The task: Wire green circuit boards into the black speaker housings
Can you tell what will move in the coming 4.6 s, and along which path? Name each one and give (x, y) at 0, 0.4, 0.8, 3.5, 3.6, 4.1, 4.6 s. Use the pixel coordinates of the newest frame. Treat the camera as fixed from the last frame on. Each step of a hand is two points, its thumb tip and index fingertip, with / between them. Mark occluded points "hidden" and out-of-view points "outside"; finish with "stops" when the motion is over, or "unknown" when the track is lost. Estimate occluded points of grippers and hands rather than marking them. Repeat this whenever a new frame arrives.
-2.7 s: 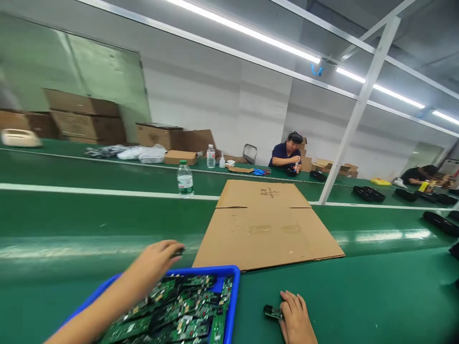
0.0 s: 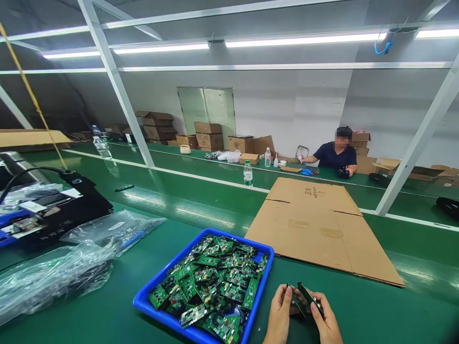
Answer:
black speaker housing: hidden hidden hidden (320, 194) (319, 196) (321, 200) (334, 255)
green circuit board: (296, 303) (296, 303) (296, 302) hidden hidden hidden (299, 294)
right hand: (311, 302)/(307, 300) (311, 302)/(305, 300) (310, 303)/(304, 301) (308, 205)/(310, 202) (306, 206)/(309, 203) (321, 207)/(321, 207) (329, 255)/(333, 260)

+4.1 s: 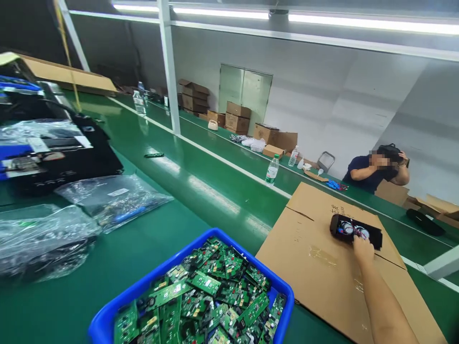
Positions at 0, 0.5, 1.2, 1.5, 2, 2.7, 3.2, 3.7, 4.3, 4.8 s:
black speaker housing: (356, 231) (387, 339) outside stops
right hand: (354, 241)/(352, 240) (382, 341)/(379, 343) outside outside outside outside outside outside outside outside

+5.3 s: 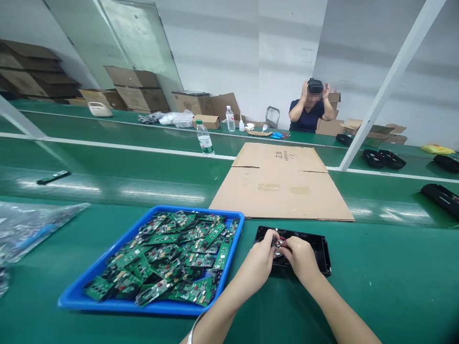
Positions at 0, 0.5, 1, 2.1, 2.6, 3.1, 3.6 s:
black speaker housing: (293, 252) (293, 252) (293, 252) (293, 252) (293, 252) (292, 250) (401, 261)
left hand: (273, 247)/(280, 244) (272, 245)/(274, 238) (273, 243)/(275, 235) (277, 245)/(285, 243) (276, 244)/(284, 244) (278, 253)/(278, 234) (277, 268)/(281, 251)
right hand: (281, 247)/(283, 252) (287, 248)/(286, 243) (286, 247)/(281, 252) (285, 244)/(287, 251) (283, 240)/(283, 249) (284, 281)/(283, 226) (386, 263)/(403, 242)

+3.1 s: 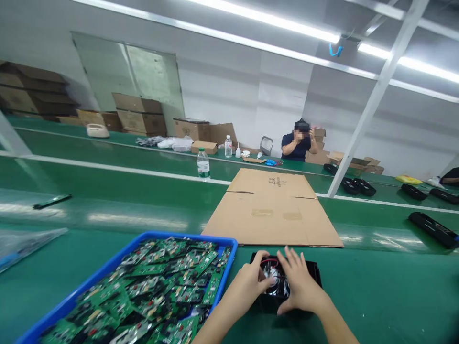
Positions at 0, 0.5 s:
black speaker housing: (285, 278) (388, 286)
left hand: (272, 280)/(272, 260) (271, 296)/(274, 279)
right hand: (277, 315)/(276, 252) (375, 289)/(387, 265)

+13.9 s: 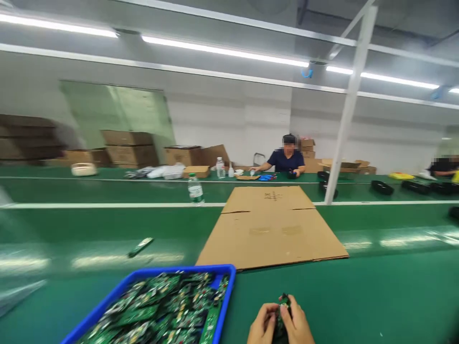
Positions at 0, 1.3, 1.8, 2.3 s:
green circuit board: (285, 308) hidden (285, 297) (289, 306)

